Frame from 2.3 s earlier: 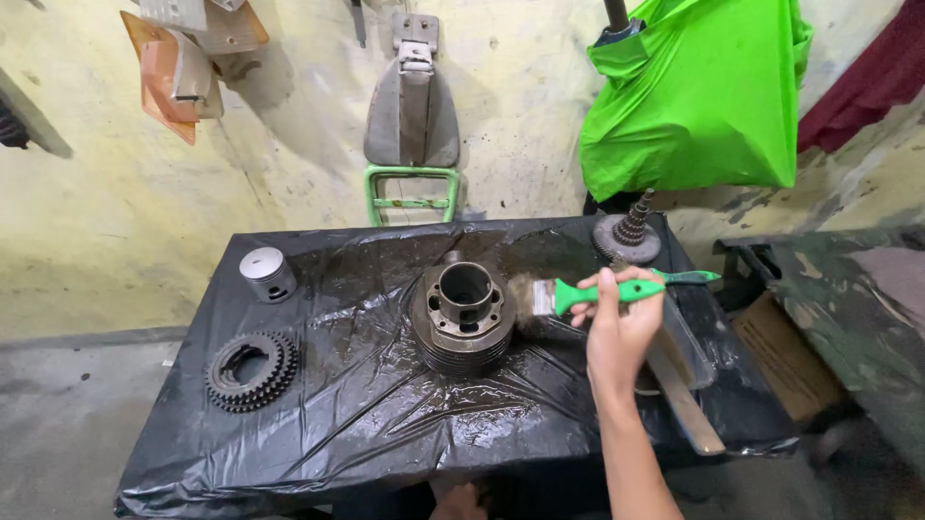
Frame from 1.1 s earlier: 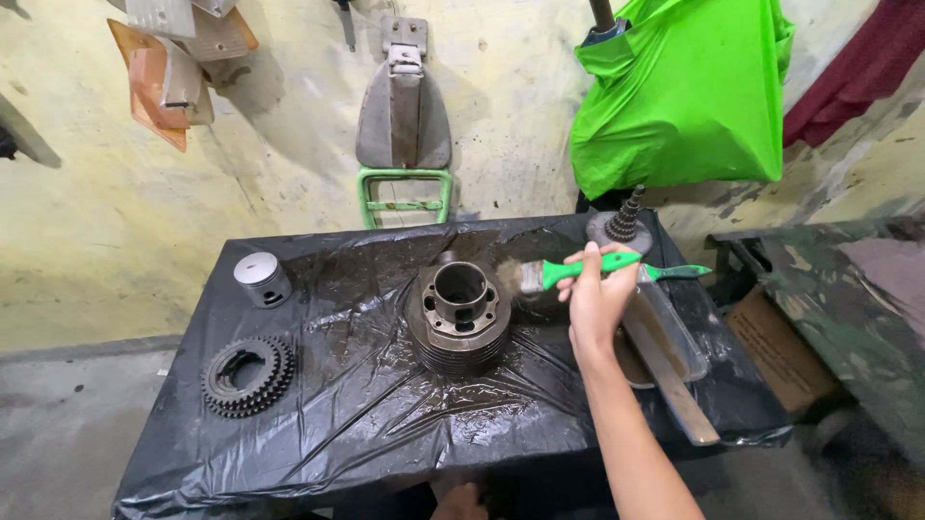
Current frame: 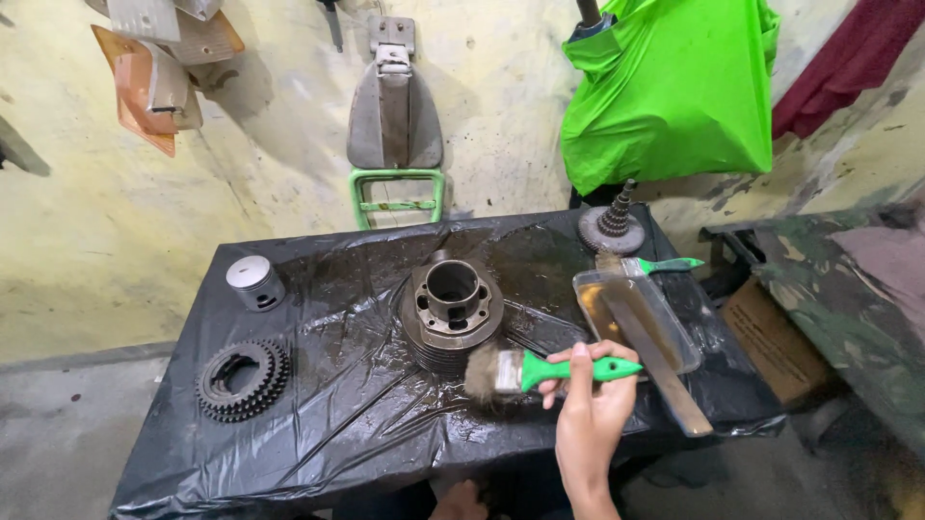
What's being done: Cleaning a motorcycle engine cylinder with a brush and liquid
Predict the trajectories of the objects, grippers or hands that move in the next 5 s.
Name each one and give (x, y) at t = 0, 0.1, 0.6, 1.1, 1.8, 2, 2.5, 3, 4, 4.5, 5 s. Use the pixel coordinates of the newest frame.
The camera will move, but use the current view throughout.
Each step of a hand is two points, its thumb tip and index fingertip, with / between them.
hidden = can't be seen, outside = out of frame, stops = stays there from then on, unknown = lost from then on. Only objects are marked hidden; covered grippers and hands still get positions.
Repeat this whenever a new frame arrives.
green-handled paintbrush: (551, 370) (536, 373) (557, 258) (562, 281) (575, 323) (562, 282) (556, 285) (551, 372) (562, 303) (534, 391) (543, 276)
right hand: (582, 348)/(591, 358) (568, 347)/(576, 357) (577, 228)/(584, 235) (587, 263)/(591, 264) (604, 304)/(610, 309) (583, 259)/(593, 264) (578, 266)/(583, 270) (580, 353)/(582, 358) (584, 284)/(590, 289) (557, 382)/(562, 384) (557, 262)/(563, 264)

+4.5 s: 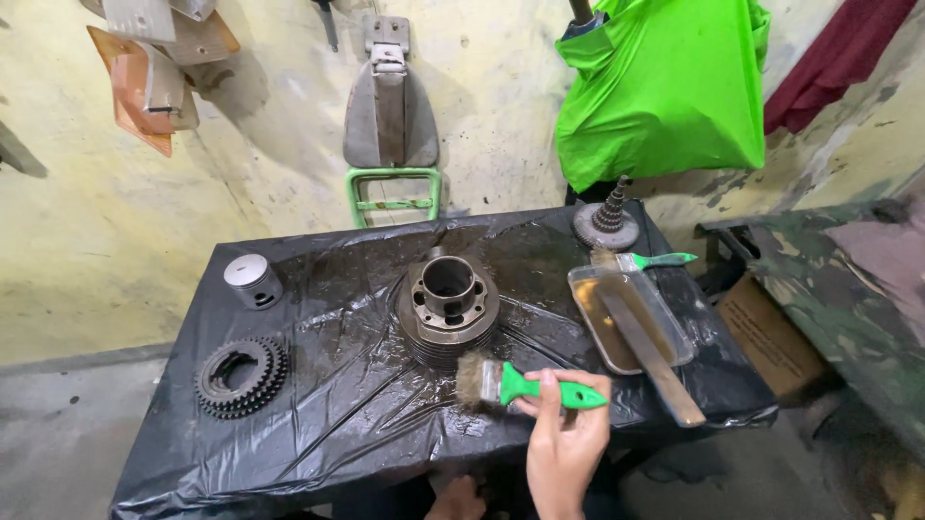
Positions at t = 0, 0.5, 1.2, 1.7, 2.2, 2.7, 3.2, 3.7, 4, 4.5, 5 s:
green-handled paintbrush: (528, 387) (535, 274) (530, 292) (496, 264) (502, 328) (514, 235) (512, 311) (480, 342) (546, 301) (485, 348) (450, 354)
left hand: (478, 502)/(477, 495) (484, 498)/(484, 493) (483, 496)/(489, 490) (477, 501)/(478, 495) (480, 499)/(475, 493) (482, 500)/(486, 487) (480, 499)/(480, 497) (490, 494)/(476, 495) (499, 494)/(496, 485) (333, 391)/(347, 390) (328, 394)/(338, 385)
right hand: (550, 378)/(554, 380) (550, 259)/(555, 261) (546, 262)/(555, 264) (496, 272)/(496, 267) (508, 311)/(511, 312) (511, 211)/(520, 210) (518, 320)/(513, 321) (489, 329)/(489, 325) (557, 286)/(558, 287) (490, 348)/(491, 341) (451, 359)/(451, 355)

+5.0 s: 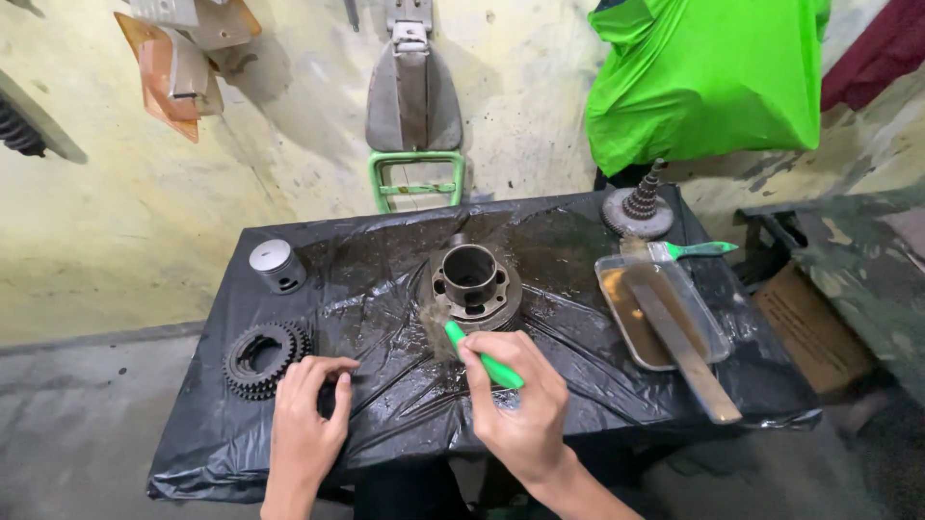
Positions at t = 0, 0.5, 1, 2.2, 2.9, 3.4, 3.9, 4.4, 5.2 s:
green-handled paintbrush: (465, 347) (465, 357) (397, 363) (402, 270) (493, 334) (430, 222) (459, 204) (571, 220) (519, 323)
right hand: (467, 351)/(466, 347) (447, 361)/(448, 357) (368, 397)/(366, 394) (385, 299)/(368, 297) (469, 332)/(474, 333) (419, 188)/(421, 194) (460, 166)/(462, 169) (578, 181)/(580, 184) (536, 303)/(540, 305)

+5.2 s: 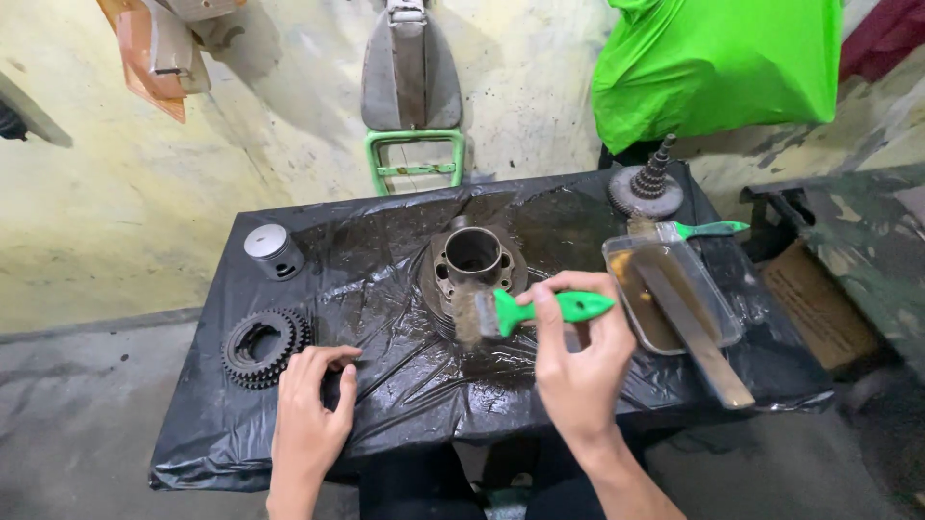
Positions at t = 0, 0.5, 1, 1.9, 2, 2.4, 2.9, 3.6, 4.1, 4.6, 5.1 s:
green-handled paintbrush: (525, 311) (550, 312) (554, 304) (576, 339) (543, 361) (478, 373) (487, 350) (501, 349) (485, 348) (571, 336) (548, 341)
left hand: (349, 372)/(358, 359) (349, 374)/(358, 361) (349, 375)/(356, 362) (348, 374)/(355, 357) (349, 375)/(353, 354) (349, 375)/(351, 353) (349, 376)/(352, 354) (337, 369)/(346, 361) (843, 483)/(816, 450) (713, 360)/(693, 305) (689, 336)/(668, 297)
right hand: (543, 289)/(547, 290) (552, 297)/(556, 300) (572, 275)/(578, 280) (586, 360)/(585, 358) (543, 385)/(541, 385) (481, 403)/(477, 397) (495, 368)/(496, 365) (504, 370)/(506, 367) (472, 362)/(472, 360) (584, 336)/(586, 333) (549, 340)/(550, 345)

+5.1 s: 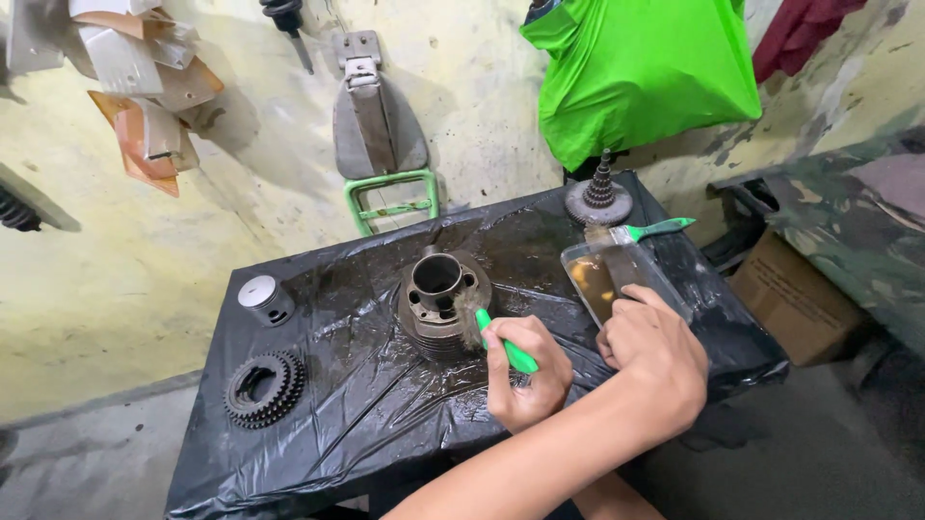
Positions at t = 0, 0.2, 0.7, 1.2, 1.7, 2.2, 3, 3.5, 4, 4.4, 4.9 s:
green-handled paintbrush: (491, 332) (491, 332) (533, 321) (527, 317) (464, 358) (529, 321) (523, 308) (516, 322) (529, 280) (535, 314) (505, 217)
long flat metal file: (636, 296) (643, 288) (433, 281) (339, 358) (335, 356) (337, 357) (343, 356) (340, 338) (354, 346) stops
left hand: (646, 322)/(624, 289) (673, 327)/(632, 280) (410, 359)/(414, 287) (332, 415)/(327, 373) (328, 413)/(322, 372) (330, 414)/(324, 372) (332, 411)/(327, 370) (321, 391)/(318, 346) (338, 393)/(338, 360) (329, 397)/(328, 363) (330, 395)/(333, 362)
right hand: (492, 332)/(493, 335) (491, 333)/(492, 337) (549, 320)/(549, 318) (553, 311)/(557, 309) (483, 372)/(480, 370) (548, 319)/(551, 321) (535, 300)/(534, 303) (526, 319)/(523, 323) (541, 259)/(545, 264) (551, 282)/(558, 285) (515, 182)/(525, 177)

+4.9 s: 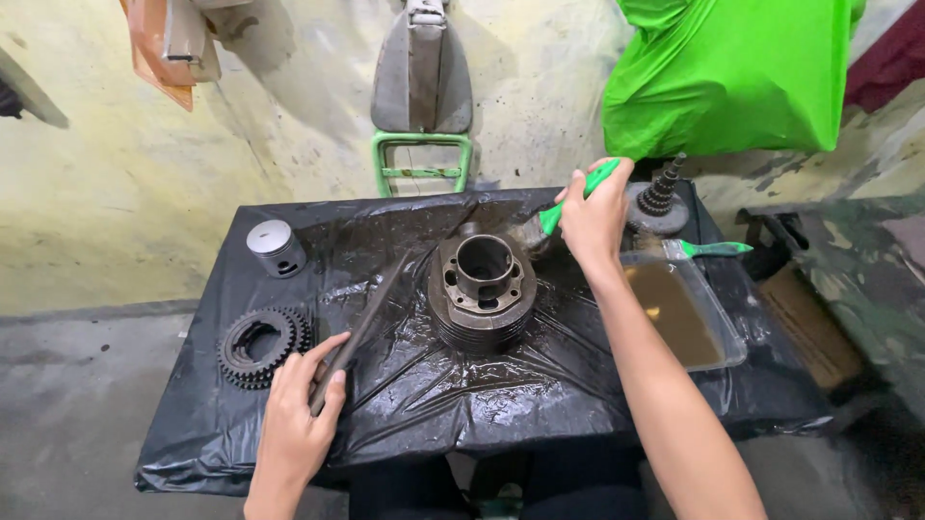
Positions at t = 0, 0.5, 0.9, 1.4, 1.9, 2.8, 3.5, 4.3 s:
green-handled paintbrush: (561, 211) (582, 243) (566, 226) (581, 302) (555, 214) (583, 215) (584, 320) (547, 344)
right hand: (581, 175)/(595, 171) (609, 205)/(621, 197) (598, 211)/(611, 208) (605, 273)/(622, 268) (581, 190)/(592, 190) (619, 183)/(629, 184) (623, 282)/(636, 293) (574, 322)/(595, 331)

